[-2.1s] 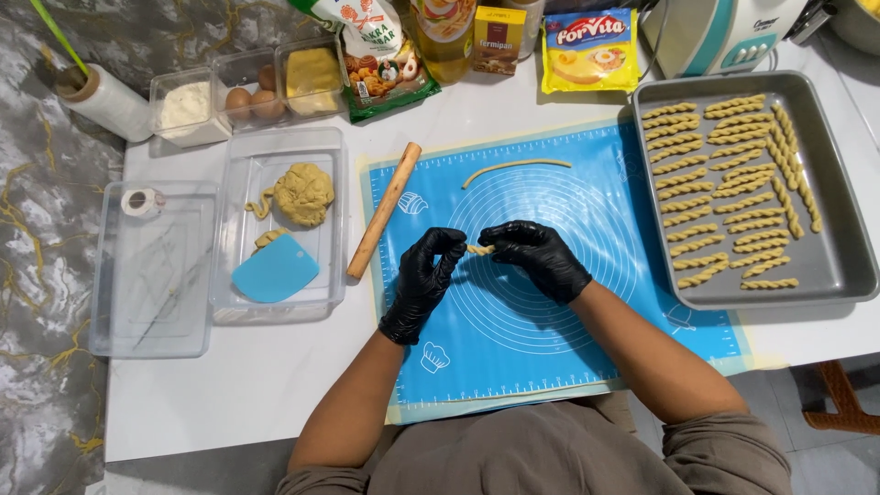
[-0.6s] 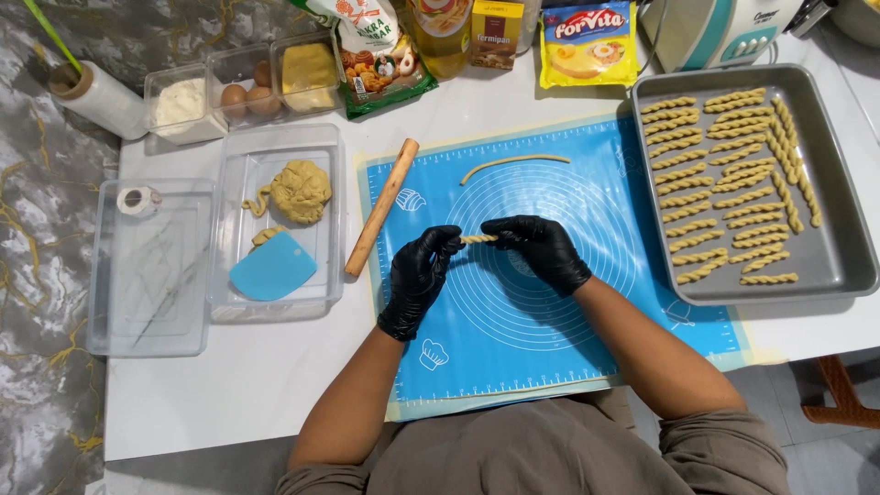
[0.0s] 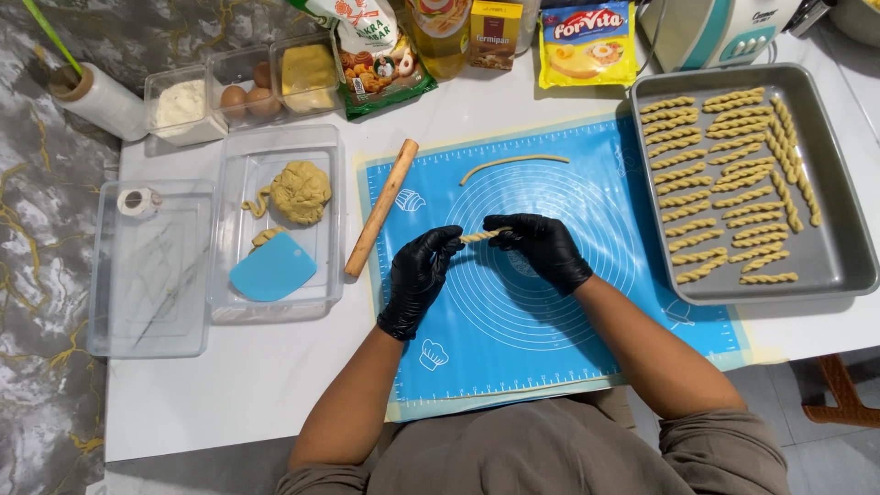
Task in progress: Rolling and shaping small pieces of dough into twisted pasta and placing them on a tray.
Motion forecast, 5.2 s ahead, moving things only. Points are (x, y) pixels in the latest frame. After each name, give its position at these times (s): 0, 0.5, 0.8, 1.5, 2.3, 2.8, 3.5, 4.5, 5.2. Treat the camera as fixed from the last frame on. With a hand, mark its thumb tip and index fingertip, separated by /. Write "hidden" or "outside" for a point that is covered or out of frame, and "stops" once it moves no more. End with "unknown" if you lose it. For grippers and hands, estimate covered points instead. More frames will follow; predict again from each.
twisted dough piece: (483, 235) (481, 240) (499, 251) (818, 171) (816, 205) (814, 230) stops
thin dough strand: (514, 158) (514, 158) (514, 158) (514, 158) (514, 158) (514, 160) (463, 216) (492, 249) (495, 246)
left hand: (452, 237)/(464, 229) (454, 240)/(467, 231) (476, 258)/(493, 243) (492, 273)/(499, 245) (494, 274)/(501, 244) (477, 262)/(490, 237) (484, 257)/(451, 205) (507, 296)/(508, 251) (504, 299)/(494, 243)
right hand: (491, 234)/(484, 217) (501, 239)/(485, 225) (531, 243)/(509, 233) (852, 168)/(838, 154) (791, 178)/(791, 164) (562, 149)/(568, 145) (469, 211)/(466, 191) (508, 287)/(497, 251) (503, 288)/(494, 239)

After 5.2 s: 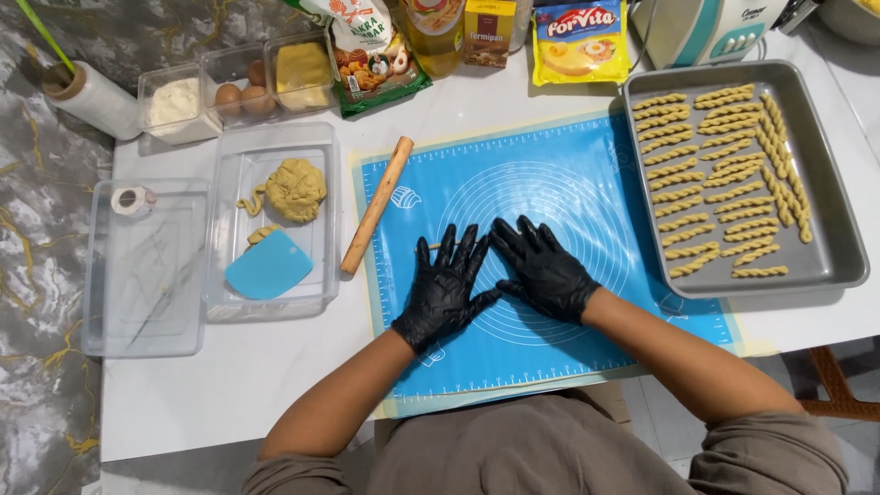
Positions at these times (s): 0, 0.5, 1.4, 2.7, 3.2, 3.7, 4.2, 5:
thin dough strand: (488, 242) (486, 231) (489, 248) (474, 263) (472, 256) stops
left hand: (498, 294)/(488, 239) (491, 269)/(480, 217) (441, 279)/(447, 269) (484, 340)/(487, 297) (474, 217)/(483, 183) (472, 225)/(484, 194) (437, 230)/(446, 212) (456, 234)/(466, 216)
right hand: (497, 284)/(488, 236) (491, 266)/(488, 216) (533, 217)/(535, 206) (457, 228)/(438, 195) (472, 343)/(442, 307) (499, 367)/(468, 317) (523, 346)/(493, 319) (498, 276)/(493, 269)

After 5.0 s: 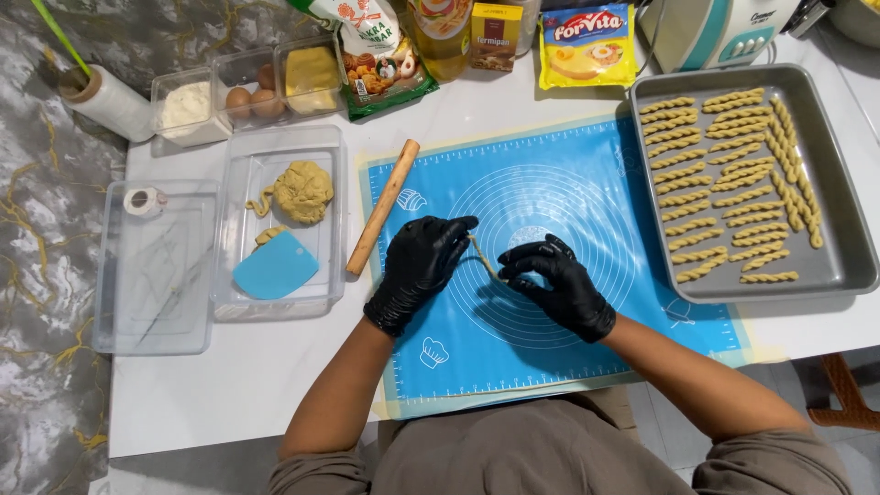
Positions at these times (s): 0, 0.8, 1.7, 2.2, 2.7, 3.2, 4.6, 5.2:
thin dough strand: (485, 261) (479, 258) (477, 238) (477, 238) (474, 242) (474, 241) (497, 262) (789, 228)
left hand: (463, 238)/(473, 221) (444, 251)/(468, 234) (454, 239)/(454, 221) (455, 239)/(453, 228) (448, 240)/(450, 243) (452, 237)/(447, 247) (476, 258)/(468, 278) (488, 283)/(498, 275)
right hand: (505, 281)/(500, 274) (473, 233)/(449, 231) (489, 245)/(490, 224) (489, 240)/(485, 219) (489, 240)/(482, 224) (490, 241)/(485, 225) (524, 250)/(508, 239) (821, 218)/(812, 193)

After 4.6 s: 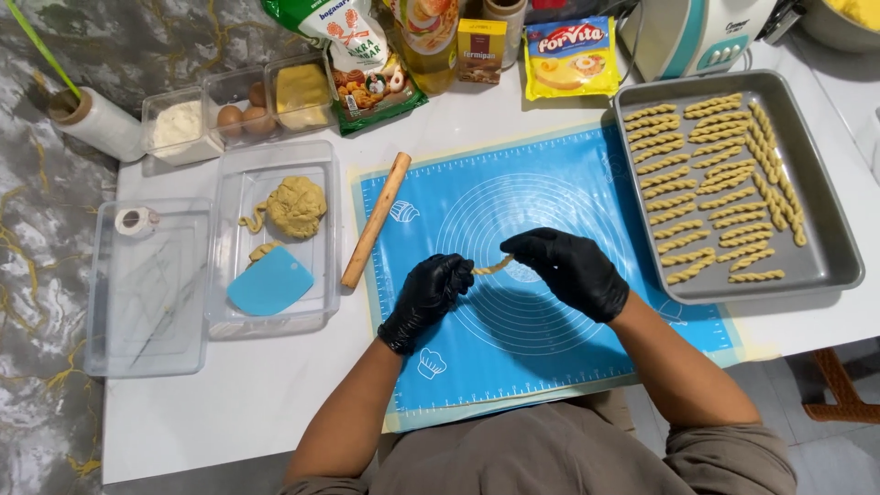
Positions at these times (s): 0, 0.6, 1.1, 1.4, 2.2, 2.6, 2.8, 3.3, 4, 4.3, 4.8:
thin dough strand: (492, 268) (772, 227) (826, 161) (807, 215) stops
large dough ball: (296, 206) (296, 206) (296, 206) (296, 206) (296, 206) (302, 193) (286, 183) (422, 207) (467, 230) (467, 241) (460, 210)
left hand: (471, 265)/(464, 286) (484, 290)/(494, 281) (484, 289)/(495, 280) (488, 290)/(500, 280) (306, 224)/(269, 168) (322, 201)/(310, 168) (305, 174)/(288, 157) (440, 212)/(424, 189) (418, 220)/(411, 184) (414, 220)/(419, 198) (416, 222)/(421, 204)
right hand: (518, 256)/(502, 245) (803, 216)/(793, 192) (856, 163)/(854, 145) (842, 220)/(850, 206) (532, 236)/(524, 225) (528, 244)/(522, 235) (532, 242)/(526, 231) (529, 235)/(523, 226) (442, 245)/(437, 207) (451, 254)/(447, 223) (442, 219)/(458, 206)

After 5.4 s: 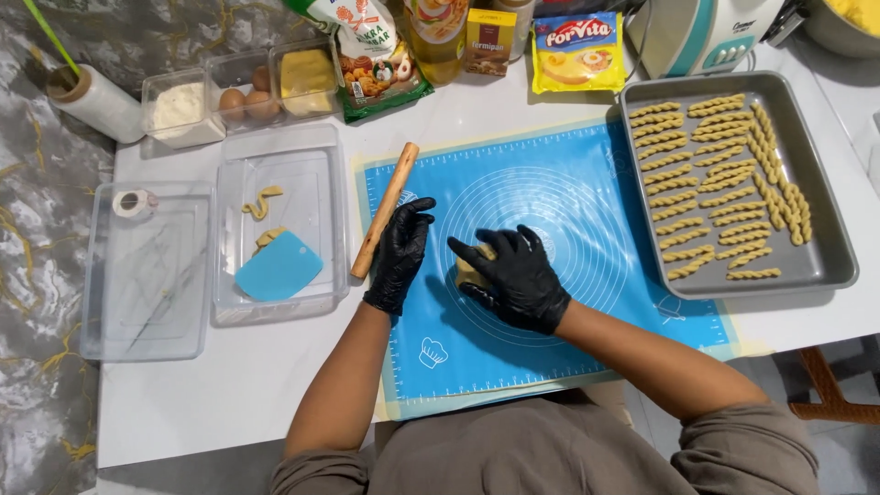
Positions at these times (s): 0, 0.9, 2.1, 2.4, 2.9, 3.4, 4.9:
large dough ball: (477, 267) (485, 204) (467, 223) (480, 251) (496, 266) (503, 226) (487, 225)
blue dough scraper: (278, 268) (278, 268) (278, 268) (278, 268) (278, 268) (278, 268) (301, 176)
left hand: (424, 218)/(431, 197) (434, 219)/(430, 193) (474, 230)/(457, 208) (481, 241)/(475, 225) (496, 247)/(483, 243) (423, 215)/(434, 198) (259, 176)/(241, 148)
right hand: (461, 285)/(451, 240) (454, 194)/(456, 186) (495, 211)/(487, 189) (467, 218)/(464, 214) (470, 216)/(472, 215) (455, 270)/(460, 214) (470, 229)/(464, 206)

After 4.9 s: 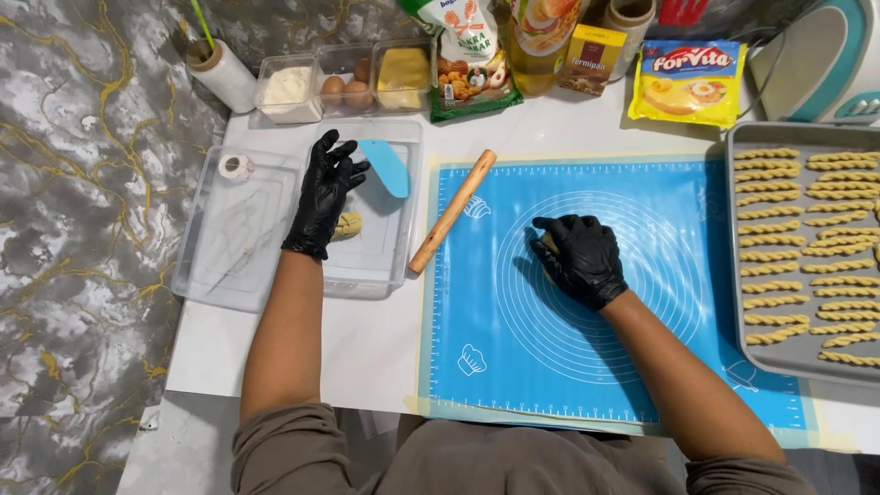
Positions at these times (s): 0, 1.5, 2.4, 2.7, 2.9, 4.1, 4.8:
large dough ball: (555, 245) (555, 243) (576, 257) (552, 247) (548, 256) (556, 305) (565, 268)
small dough lump: (346, 224) (332, 173) (585, 227) hidden hidden hidden hidden
left hand: (347, 160)/(337, 131) (336, 170)/(331, 174) (590, 273)/(577, 210) (521, 226)/(502, 189) (512, 216)/(505, 191) (508, 221)/(504, 198) (507, 222)/(502, 200)
right hand: (537, 246)/(535, 222) (539, 243)/(534, 219) (583, 198)/(561, 180) (527, 257)/(535, 238) (523, 243)/(535, 237) (512, 316)/(521, 296) (579, 250)/(588, 230)

